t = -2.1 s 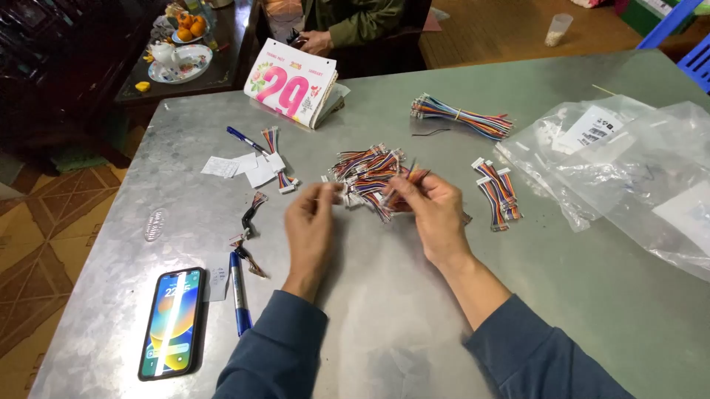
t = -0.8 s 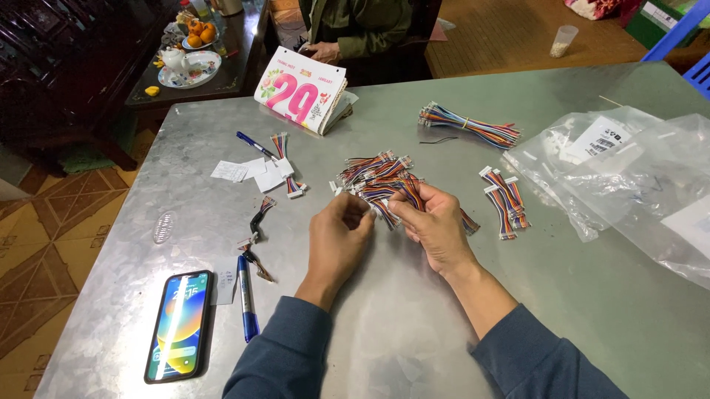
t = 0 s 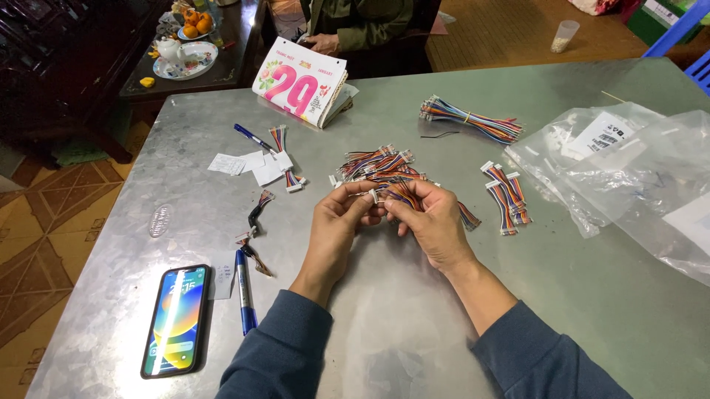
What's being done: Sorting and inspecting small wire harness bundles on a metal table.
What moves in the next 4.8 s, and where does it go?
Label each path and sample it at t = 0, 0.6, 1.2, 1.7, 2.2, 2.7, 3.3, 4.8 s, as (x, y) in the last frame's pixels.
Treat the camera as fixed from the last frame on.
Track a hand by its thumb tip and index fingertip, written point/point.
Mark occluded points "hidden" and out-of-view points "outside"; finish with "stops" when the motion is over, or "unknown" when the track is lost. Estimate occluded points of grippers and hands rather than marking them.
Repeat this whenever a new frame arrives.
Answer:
right hand: (383, 203)/(386, 196) (381, 204)/(386, 202) (390, 204)/(390, 199) (391, 207)/(392, 201) (385, 209)/(391, 205) (390, 205)/(396, 200) (389, 209)/(397, 205) (390, 210)/(398, 206)

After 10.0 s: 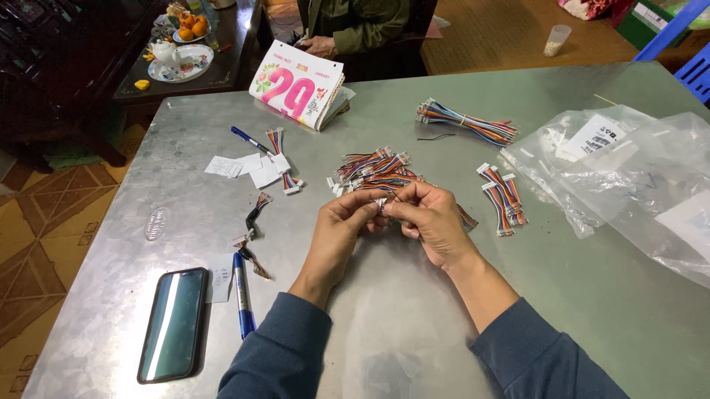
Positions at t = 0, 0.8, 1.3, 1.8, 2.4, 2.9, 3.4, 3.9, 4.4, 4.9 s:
multicolored wire harness with white connectors: (389, 199) (390, 201) (390, 200) (388, 205) (387, 206) (385, 205) (386, 203) (436, 199) hidden hidden
left hand: (376, 205)/(384, 192) (379, 201)/(385, 195) (376, 202)/(381, 191) (376, 204)/(382, 193) (376, 205)/(383, 195) (375, 204)/(383, 194) (376, 204)/(383, 190) (343, 213)/(346, 190) (368, 219)/(378, 206) (375, 221)/(376, 199)
right hand: (386, 209)/(395, 206) (388, 206)/(396, 204) (388, 209)/(397, 207) (390, 201)/(396, 197) (389, 213)/(396, 210) (385, 214)/(394, 212) (386, 210)/(392, 204) (419, 200)/(426, 192) (408, 209)/(412, 200) (407, 189)/(406, 181)

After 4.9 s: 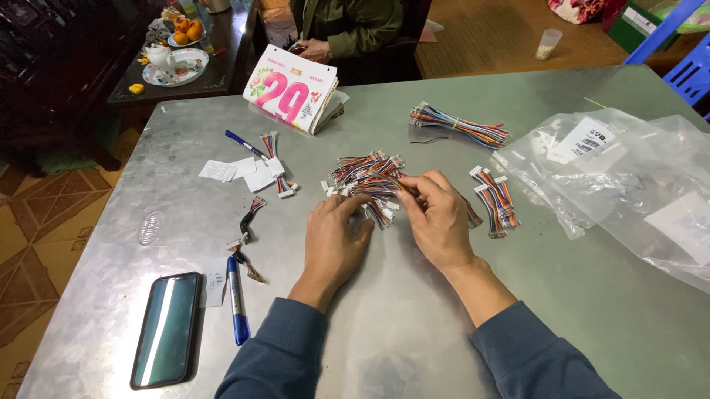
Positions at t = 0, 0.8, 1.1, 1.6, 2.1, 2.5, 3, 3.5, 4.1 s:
multicolored wire harness with white connectors: (395, 186) (384, 193) (392, 186) (374, 183) (405, 195) (399, 194) (387, 198) (388, 200) (390, 206)
left hand: (369, 224)/(371, 202) (371, 221)/(376, 195) (373, 213)/(367, 191) (364, 202)/(369, 208) (366, 225)/(372, 211) (371, 212)/(365, 210) (364, 202)/(367, 190) stops
right hand: (401, 192)/(400, 184) (391, 211)/(390, 208) (390, 197)/(391, 194) (385, 198)/(388, 198) (397, 191)/(400, 188) (388, 200)/(389, 195) (384, 205)/(390, 202) (380, 213)/(386, 209) (379, 207)/(384, 206)

